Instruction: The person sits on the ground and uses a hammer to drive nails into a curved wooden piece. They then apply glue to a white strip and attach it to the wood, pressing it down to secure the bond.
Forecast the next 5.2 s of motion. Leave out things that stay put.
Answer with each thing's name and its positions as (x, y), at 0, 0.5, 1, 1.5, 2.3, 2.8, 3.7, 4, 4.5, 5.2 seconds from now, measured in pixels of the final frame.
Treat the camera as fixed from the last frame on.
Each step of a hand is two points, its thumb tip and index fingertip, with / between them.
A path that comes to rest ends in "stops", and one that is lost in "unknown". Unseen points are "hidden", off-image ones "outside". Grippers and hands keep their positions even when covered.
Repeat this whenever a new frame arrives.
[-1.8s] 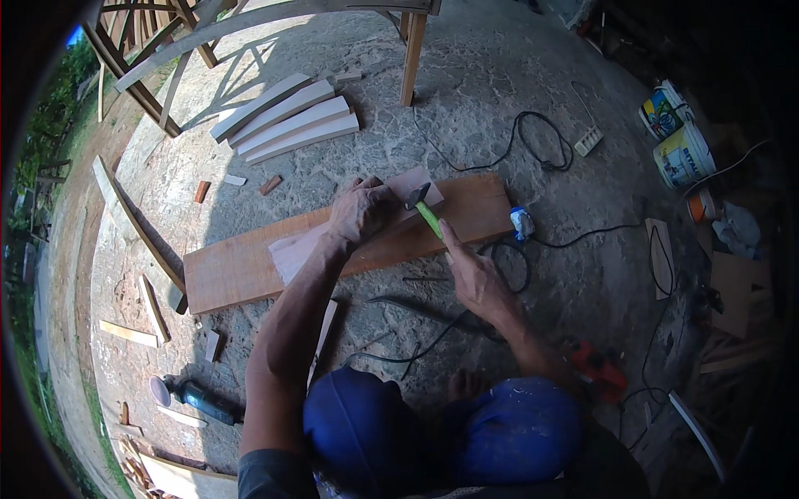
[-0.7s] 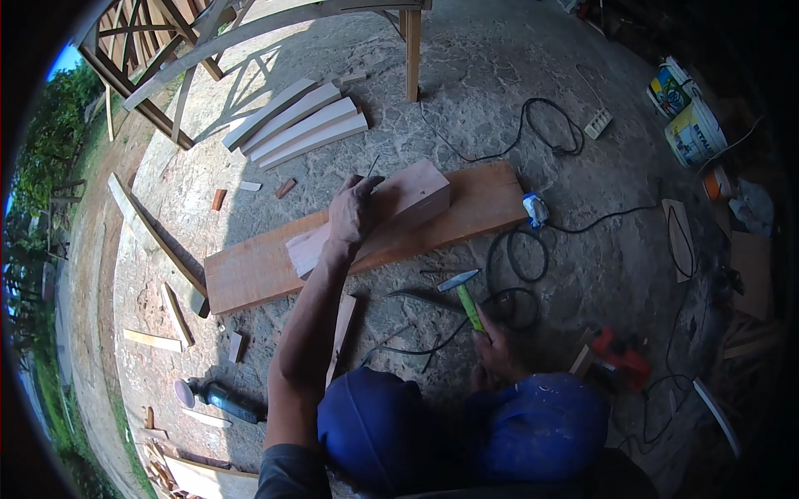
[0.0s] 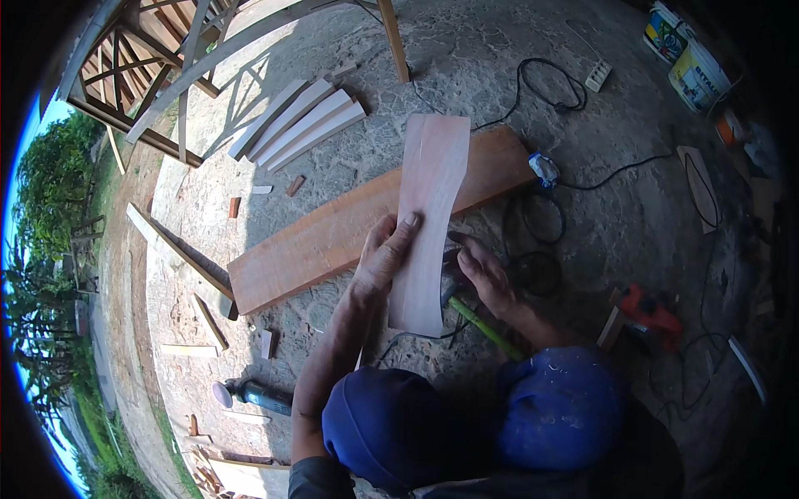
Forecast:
pinkish L-shaped wooden assembly: (427, 222) (434, 243) (522, 213) (613, 213) (335, 255) (278, 263) (275, 258) (274, 258) (278, 257) (268, 262)
wider pale curved board: (305, 127) (305, 127) (305, 127) (305, 127) (305, 127) (305, 127) (303, 132) (303, 142) (347, 153) (381, 188)
narrower pale curved board: (317, 136) (317, 136) (317, 136) (317, 136) (317, 136) (317, 136) (312, 144) (313, 151) (360, 166) (400, 202)
left hand: (415, 216)/(419, 224) (423, 231)/(430, 233) (418, 259)/(419, 246) (393, 329)/(395, 324) (361, 255)/(357, 244) (275, 252)/(277, 247) (277, 271)/(273, 264) (282, 270)/(274, 262) (275, 255)/(269, 245) (368, 182)/(397, 201)
right hand: (460, 258)/(452, 239) (436, 270)/(428, 242) (527, 228)/(514, 224) (631, 224)/(627, 226) (401, 311)/(384, 284) (396, 222)/(384, 211) (335, 138)/(316, 115) (340, 149)/(329, 125) (393, 169)/(358, 143) (430, 183)/(398, 186)

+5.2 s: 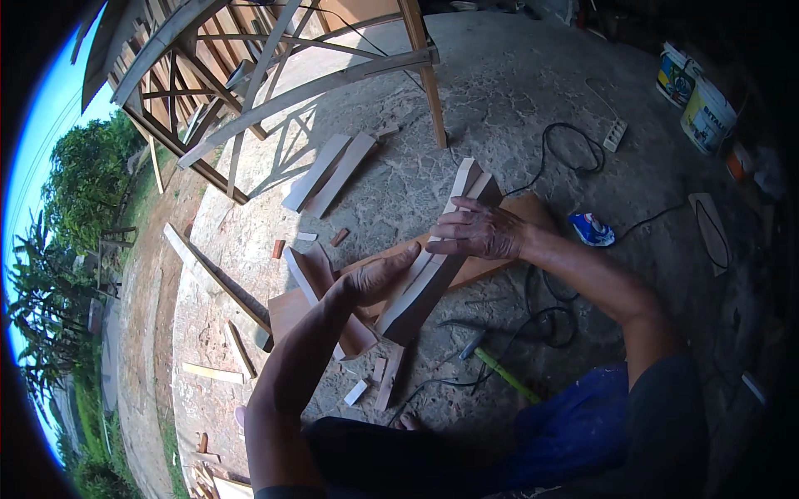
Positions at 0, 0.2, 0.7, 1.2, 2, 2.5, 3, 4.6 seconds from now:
wider pale curved board: (427, 247) (455, 209) (458, 215) (436, 220) (455, 189) (457, 235) (455, 238) (435, 239)
narrower pale curved board: (442, 259) (476, 220) (555, 199) (543, 155) (494, 174) (498, 191) (506, 178) (476, 228)
left hand: (417, 241)/(438, 258) (454, 204)/(480, 217) (467, 201)/(465, 206) (418, 217)/(425, 216) (447, 212)/(467, 211) (450, 215)/(462, 222) (438, 221)/(451, 224) (448, 223)/(463, 207)
right hand: (467, 244)/(441, 245) (489, 191)/(460, 188) (534, 192)/(539, 162) (522, 166)/(520, 165) (492, 169)/(490, 158) (496, 182)/(499, 173) (499, 171)/(500, 164) (468, 211)/(482, 170)

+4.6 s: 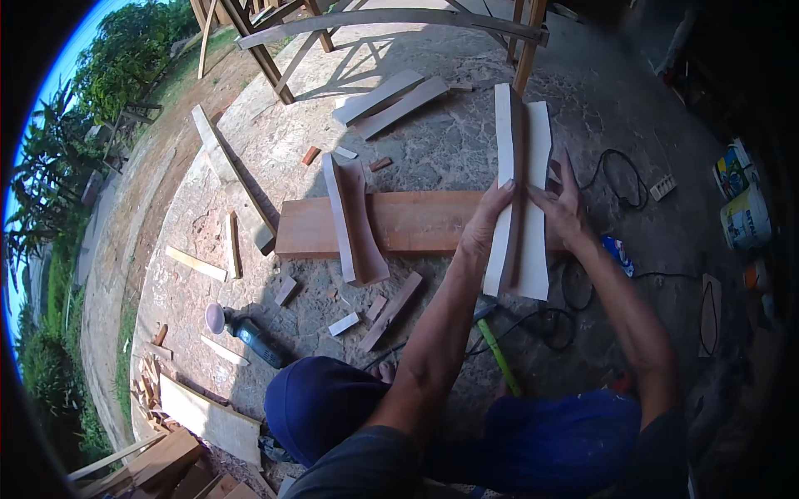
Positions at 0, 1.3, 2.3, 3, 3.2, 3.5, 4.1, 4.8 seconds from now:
wider pale curved board: (507, 190) (498, 192) (500, 190) (495, 194) (482, 192) (485, 194) (499, 196) (500, 190)
narrower pale curved board: (536, 200) (531, 196) (534, 192) (532, 194) (531, 195) (526, 195) (529, 198) (521, 189)
left hand: (512, 184)/(524, 177) (506, 176)/(509, 169) (512, 181)/(513, 172) (506, 190)/(509, 178) (495, 186)/(499, 173) (497, 190)/(499, 177) (512, 197)/(513, 182) (527, 212)/(501, 159)
right hand: (529, 183)/(551, 154) (530, 185)/(516, 180) (532, 181)/(522, 174) (530, 175)/(521, 174) (531, 177)/(522, 179) (526, 175)/(517, 176) (525, 180)/(518, 178) (537, 233)/(535, 216)

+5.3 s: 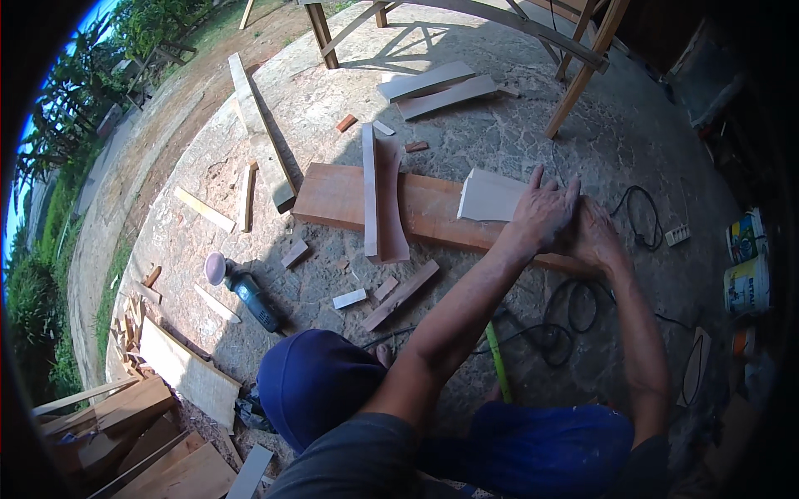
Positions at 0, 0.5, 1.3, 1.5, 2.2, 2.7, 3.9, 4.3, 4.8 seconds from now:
wider pale curved board: (506, 200) (568, 194) (546, 161) (548, 148) (524, 215) (517, 222) (545, 183) (543, 184) (543, 192)
narrower pale curved board: (512, 212) (589, 198) (579, 176) (616, 174) (557, 195) (547, 205) (563, 196) stops
left hand: (555, 239)/(571, 181) (403, 163)/(371, 149) (533, 215)/(532, 192) (485, 164)/(489, 146) (489, 173)/(497, 159) (489, 176)/(496, 164) (393, 192)/(364, 170) (386, 193)/(367, 174) (389, 183)/(361, 162)
right hand: (555, 246)/(566, 199) (582, 219)/(573, 207) (571, 195)/(559, 179) (616, 178)/(602, 169) (555, 196)/(544, 208) (549, 185)/(526, 196) (564, 181)/(557, 173) (564, 181)/(558, 171) (564, 184)/(553, 180)

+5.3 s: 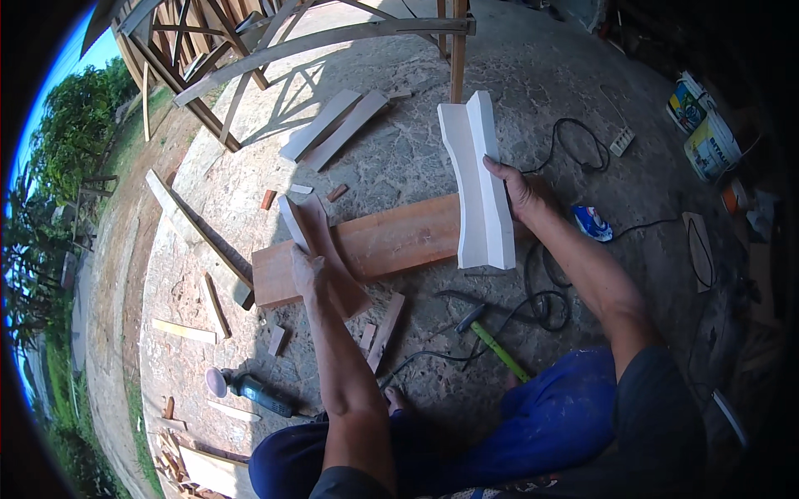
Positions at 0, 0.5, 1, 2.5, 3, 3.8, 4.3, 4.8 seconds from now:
pinkish L-shaped wooden assembly: (322, 256) (326, 184) (332, 182) (348, 188) (347, 190) (351, 182) (323, 207) (308, 244)
wider pale curved board: (467, 187) (458, 154) (454, 144) (450, 154) (446, 152) (453, 151) (447, 170) (438, 175)
narrower pale curved board: (493, 181) (479, 159) (477, 153) (469, 163) (463, 164) (468, 164) (479, 173) (467, 182)
left hand: (319, 260)/(300, 246) (333, 207)/(309, 191) (339, 205)/(329, 196) (359, 208)/(351, 191) (363, 217)/(344, 190) (388, 213)/(346, 206) (314, 201)/(318, 193) (309, 246)/(282, 240)
right hand: (487, 158)/(473, 168) (473, 153)/(468, 139) (468, 164)/(466, 142) (465, 177)/(460, 154) (461, 176)/(457, 152) (463, 173)/(462, 155) (470, 167)/(459, 154) (443, 184)/(457, 164)

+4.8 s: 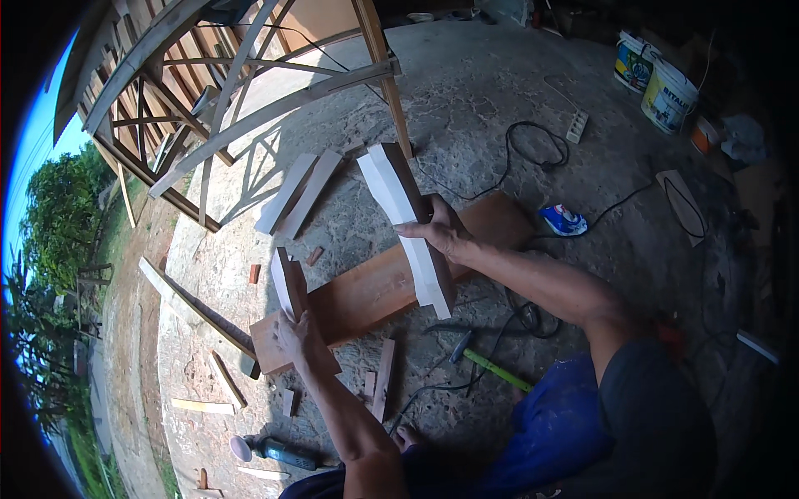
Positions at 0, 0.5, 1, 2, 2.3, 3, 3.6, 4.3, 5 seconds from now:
wider pale curved board: (395, 225) (398, 208) (446, 263) (456, 225) stops
narrower pale curved board: (416, 228) (375, 223) (412, 255) (404, 285) (420, 275) (443, 263) stops
blue and white glue pouch: (563, 220) (563, 220) (563, 220) (563, 220) (563, 220) (554, 219) (537, 239) (515, 277) (510, 286)
left hand: (301, 311)/(276, 309) (420, 209)/(407, 206) (405, 235)/(406, 227) (366, 278)/(366, 272) (362, 285)/(326, 296) (335, 294)/(305, 294) (510, 261)/(475, 235) (530, 289)/(522, 267) (520, 288)/(512, 289)
right hand: (400, 232)/(414, 207) (421, 242)/(428, 202) (437, 262)/(415, 224) (423, 287)/(411, 269) (444, 271)/(432, 262) (548, 226)/(554, 224) (548, 272)/(550, 272) (532, 280)/(527, 267) (536, 295)/(522, 268)

